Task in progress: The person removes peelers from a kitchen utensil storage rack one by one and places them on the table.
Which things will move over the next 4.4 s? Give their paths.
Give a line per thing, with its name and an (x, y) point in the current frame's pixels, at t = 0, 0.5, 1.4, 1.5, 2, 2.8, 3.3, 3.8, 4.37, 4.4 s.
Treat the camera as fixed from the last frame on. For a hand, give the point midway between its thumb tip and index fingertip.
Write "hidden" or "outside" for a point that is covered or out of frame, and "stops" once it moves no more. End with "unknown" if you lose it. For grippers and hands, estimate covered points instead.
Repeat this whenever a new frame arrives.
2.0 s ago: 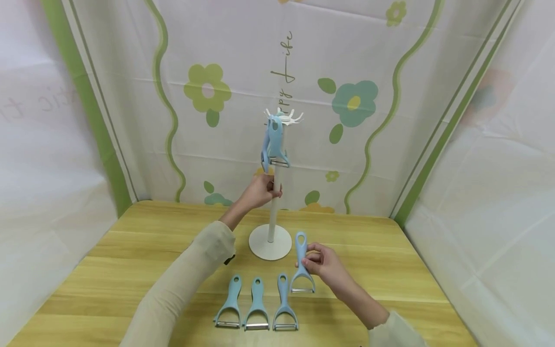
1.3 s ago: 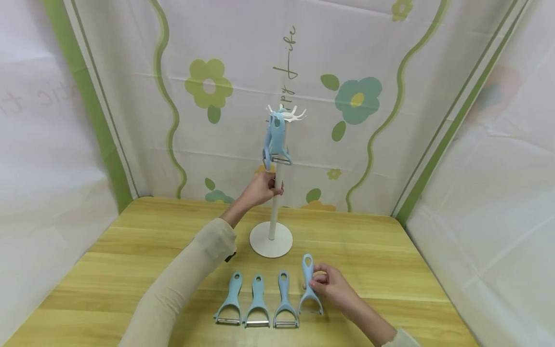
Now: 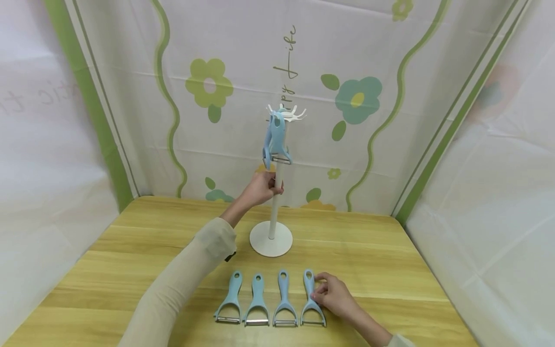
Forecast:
light sky-blue peeler: (278, 140) (278, 140) (278, 140) (278, 140) (278, 140) (278, 140) (288, 140) (290, 143) stops
right hand: (313, 292) (312, 292) (313, 277) (312, 275) (309, 246) (301, 164) (292, 144) stops

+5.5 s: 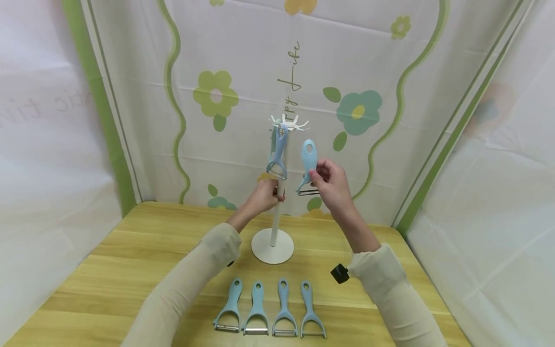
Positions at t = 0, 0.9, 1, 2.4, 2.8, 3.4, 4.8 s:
light sky-blue peeler: (310, 169) (324, 204) (326, 210) (331, 263) (336, 280) (338, 303) (336, 312)
right hand: (309, 171) (324, 206) (326, 214) (333, 266) (338, 283) (340, 304) (344, 299)

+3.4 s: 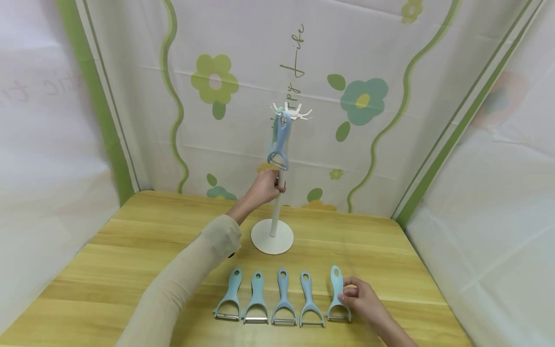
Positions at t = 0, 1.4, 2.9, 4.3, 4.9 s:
periwinkle blue peeler: (280, 145) (280, 145) (280, 145) (298, 149) (301, 146)
right hand: (340, 296) (344, 292) (321, 222) (293, 143) (296, 141)

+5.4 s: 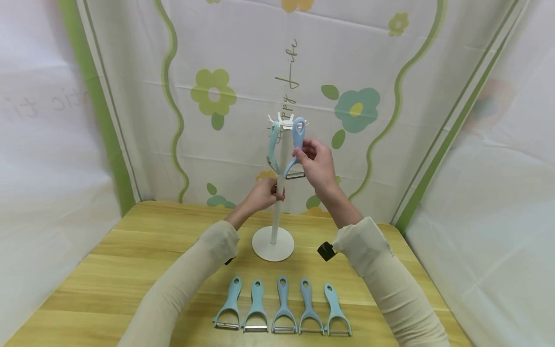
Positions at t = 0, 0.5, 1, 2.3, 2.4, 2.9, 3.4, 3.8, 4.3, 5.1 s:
periwinkle blue peeler: (297, 150) (301, 163) (309, 181) (334, 245) (335, 249) (347, 270) (357, 291) (361, 302) (358, 307) (357, 310)
right hand: (295, 147) (298, 160) (306, 180) (333, 243) (334, 248) (346, 269) (356, 290) (362, 298) (360, 305) (360, 302)

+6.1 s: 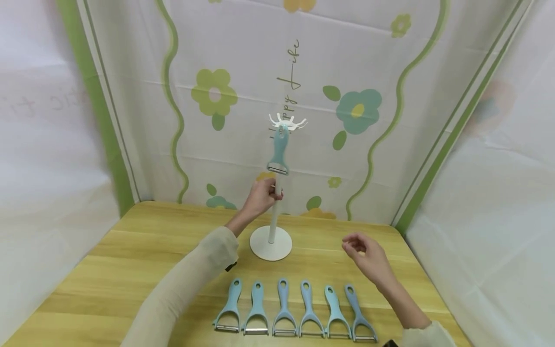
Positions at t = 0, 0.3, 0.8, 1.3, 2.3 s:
pale teal peeler: (279, 152) (279, 152) (279, 152) (287, 152) (292, 150)
right hand: (343, 245) (327, 214) (297, 160) (282, 152) (289, 150)

